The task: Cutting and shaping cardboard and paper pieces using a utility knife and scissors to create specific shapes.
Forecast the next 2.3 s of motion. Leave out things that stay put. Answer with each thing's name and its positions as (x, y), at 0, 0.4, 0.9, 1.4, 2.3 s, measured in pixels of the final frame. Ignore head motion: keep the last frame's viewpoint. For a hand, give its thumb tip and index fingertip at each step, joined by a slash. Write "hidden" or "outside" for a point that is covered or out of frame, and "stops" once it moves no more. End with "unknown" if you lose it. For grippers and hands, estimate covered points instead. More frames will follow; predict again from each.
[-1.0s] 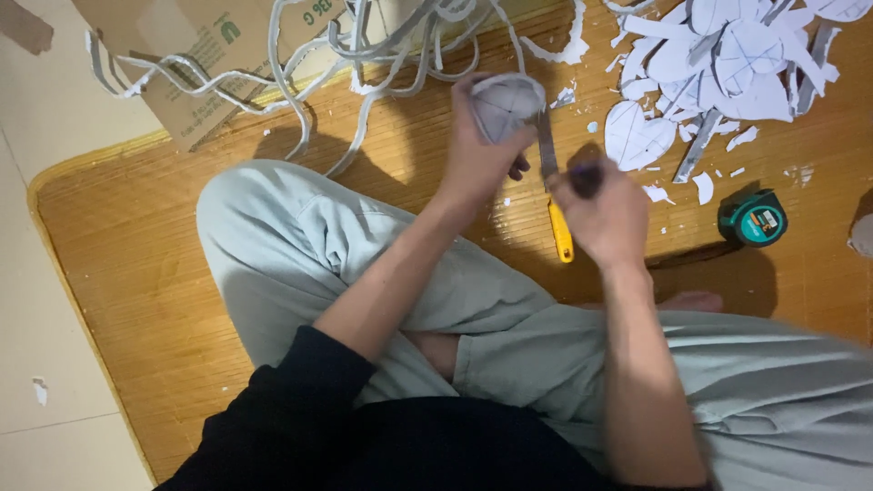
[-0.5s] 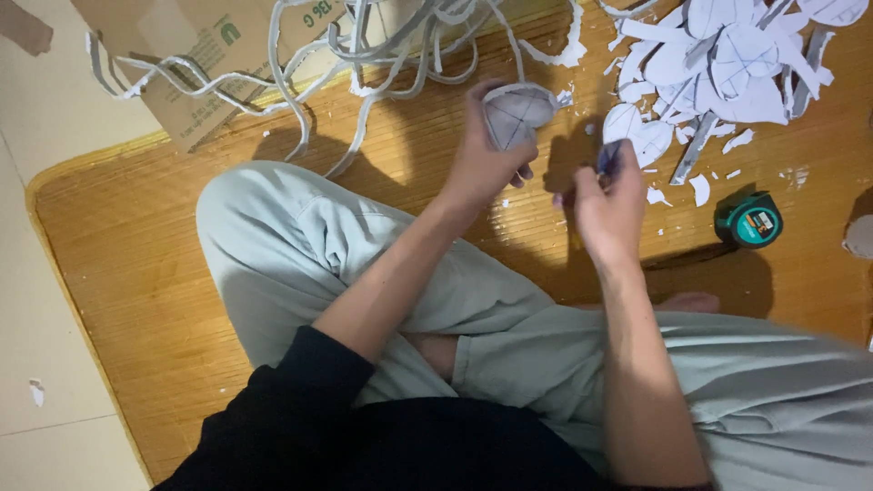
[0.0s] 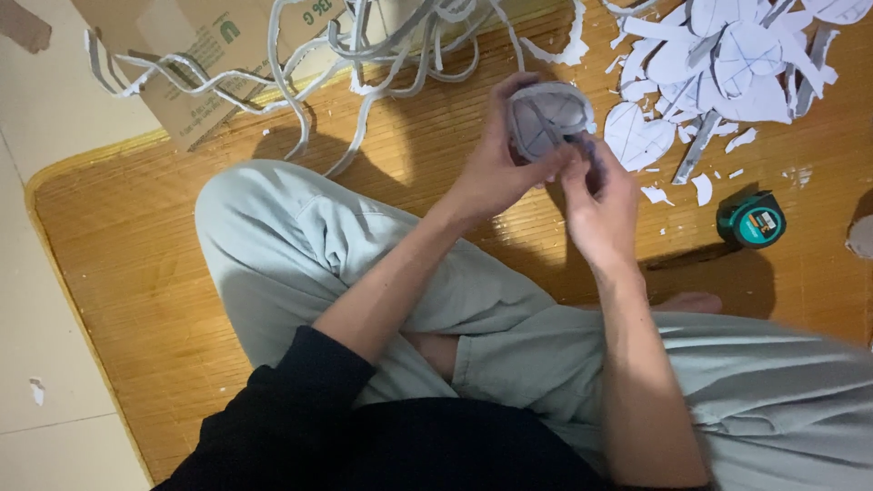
round white cardboard piece with rim: (548, 119) (550, 118) (544, 121) (532, 109) (546, 115)
left hand: (573, 161)/(537, 75) (574, 163)/(537, 82) (565, 169)/(544, 91) (554, 155)/(532, 79) (560, 161)/(543, 89)
right hand: (567, 161)/(555, 148) (568, 159)/(575, 125) (561, 166)/(555, 143) (564, 166)/(574, 129) (568, 161)/(567, 135)

